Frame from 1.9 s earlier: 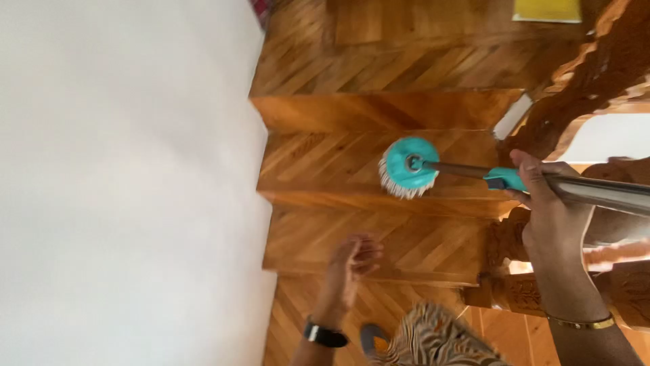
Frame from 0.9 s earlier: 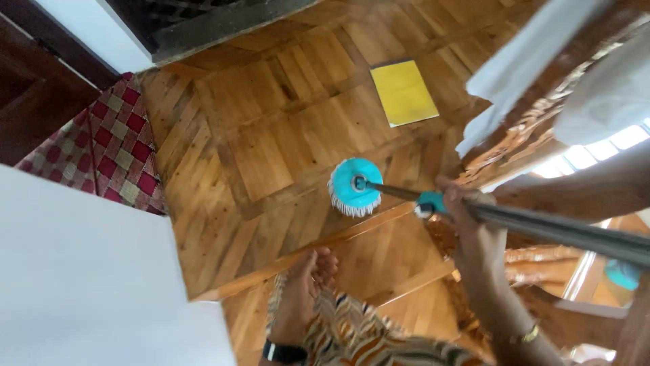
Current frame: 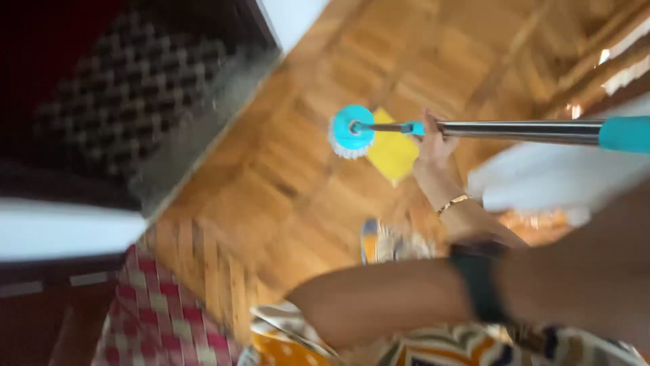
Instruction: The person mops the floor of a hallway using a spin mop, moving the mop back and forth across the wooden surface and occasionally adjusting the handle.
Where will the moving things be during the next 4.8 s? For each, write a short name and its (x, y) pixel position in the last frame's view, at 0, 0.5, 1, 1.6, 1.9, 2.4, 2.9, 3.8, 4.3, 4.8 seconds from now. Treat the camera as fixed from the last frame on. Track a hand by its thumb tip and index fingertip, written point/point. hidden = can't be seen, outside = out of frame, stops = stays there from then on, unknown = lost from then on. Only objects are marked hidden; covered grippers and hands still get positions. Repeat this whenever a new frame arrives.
teal spin mop with steel handle: (457, 129) outside outside outside outside outside outside outside outside outside
left hand: (635, 235)/outside outside outside outside outside outside outside outside outside outside
right hand: (429, 113)/(438, 119) outside/(434, 22) outside outside outside outside outside outside outside outside

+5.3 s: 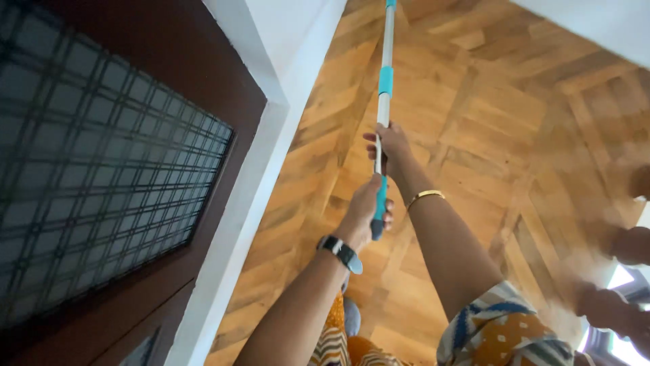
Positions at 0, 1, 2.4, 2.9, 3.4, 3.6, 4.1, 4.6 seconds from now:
teal spin mop with steel handle: (386, 79) (485, 127) (429, 189) (419, 201) (463, 170) (489, 161) (474, 155) (456, 153)
left hand: (377, 172)/(385, 186) (504, 271)/(514, 287) (442, 326)/(438, 335) unknown
right hand: (379, 124)/(380, 122) (489, 185)/(481, 169) (430, 145)/(424, 157) (422, 127)/(419, 142) (467, 190)/(453, 197) (492, 176)/(476, 182) (463, 185)/(458, 188) (448, 186)/(442, 187)

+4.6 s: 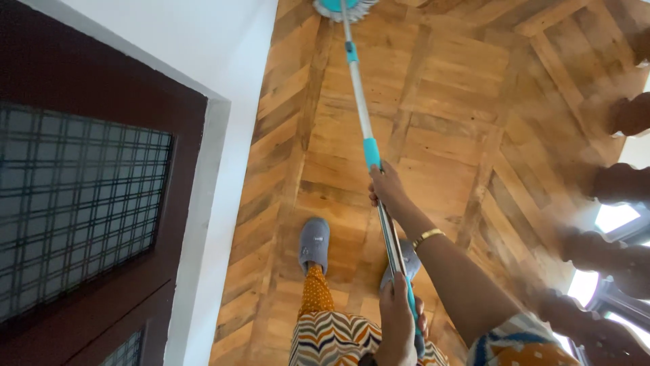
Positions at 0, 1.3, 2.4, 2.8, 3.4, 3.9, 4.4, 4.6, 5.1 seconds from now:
teal spin mop with steel handle: (368, 132) (374, 110) (520, 282) (577, 281) outside (620, 329) (615, 324) (632, 258) (519, 217)
left hand: (398, 271)/(409, 285) (370, 227)/(385, 250) outside (507, 363)/outside (509, 274)/(506, 287) (522, 351)/(520, 362) (509, 361)/outside (509, 320)/(510, 332) (500, 281)/(478, 257)
right hand: (372, 165)/(371, 166) (372, 135)/(380, 123) (491, 327)/(492, 310) (535, 343)/(541, 325) (644, 220)/outside outside outside (566, 309)/(593, 293) (487, 319)/(501, 288)

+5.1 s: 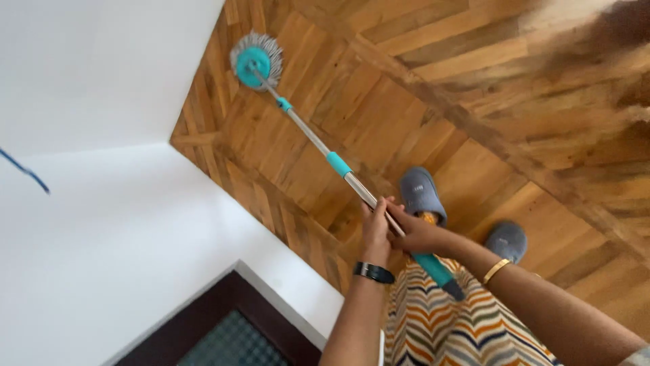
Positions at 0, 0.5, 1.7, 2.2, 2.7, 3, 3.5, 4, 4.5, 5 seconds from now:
teal spin mop with steel handle: (330, 156) (465, 160) (553, 164) outside outside outside outside outside outside (375, 295)
left hand: (384, 193)/(372, 187) (506, 222)/(479, 205) (566, 247)/(538, 215) outside/(639, 292) outside outside outside outside outside (380, 328)/(392, 316)
right hand: (393, 234)/(388, 198) (522, 279)/(513, 238) (573, 314)/(574, 269) outside outside outside outside outside outside outside/(401, 333)

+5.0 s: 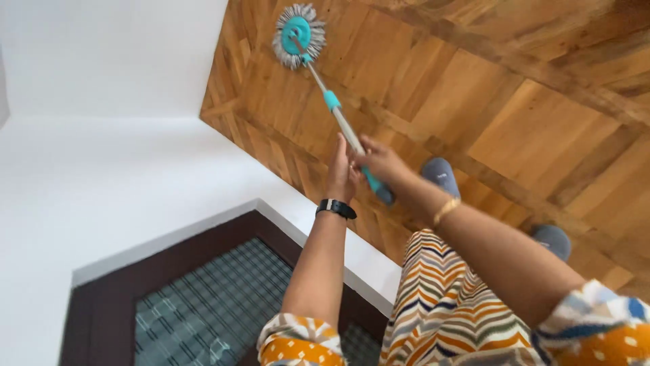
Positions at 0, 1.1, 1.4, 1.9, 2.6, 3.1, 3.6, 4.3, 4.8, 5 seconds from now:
teal spin mop with steel handle: (331, 99) (545, 22) outside outside (579, 240) (511, 318) (385, 261) (279, 237) (416, 365) outside
left hand: (343, 137)/(357, 137) (569, 147)/(547, 138) (473, 133)/(472, 132) (480, 111)/(484, 111) (599, 271)/(612, 256) outside outside outside outside outside
right hand: (358, 160)/(361, 139) (622, 105)/(597, 87) outside (485, 60)/(490, 13) outside (609, 334)/(598, 317) (433, 255)/(439, 249) (309, 237)/(310, 229) outside/(479, 365) outside

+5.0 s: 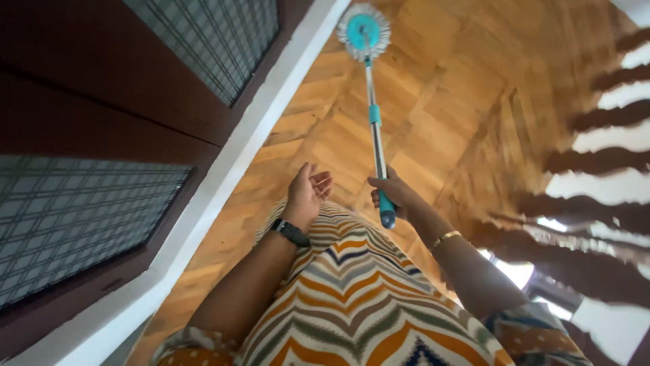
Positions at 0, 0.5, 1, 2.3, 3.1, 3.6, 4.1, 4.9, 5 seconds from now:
teal spin mop with steel handle: (375, 113) (380, 220) (345, 183) (415, 140) (507, 90) (464, 227) (479, 278) (572, 205) (570, 207)
left hand: (307, 164)/(317, 166) (319, 241)/(329, 241) (290, 234)/(301, 233) (277, 159)/(289, 165) (325, 180)/(337, 182) (331, 231)/(342, 237) (366, 252)/(374, 258) (414, 263)/(421, 262) (413, 266)/(421, 265)
right hand: (371, 179)/(377, 167) (388, 275)/(389, 271) (341, 223)/(346, 224) (409, 184)/(415, 182) (516, 126)/(509, 130) (462, 285)/(462, 274) (485, 343)/(480, 329) (580, 240)/(572, 238) (578, 243)/(571, 240)

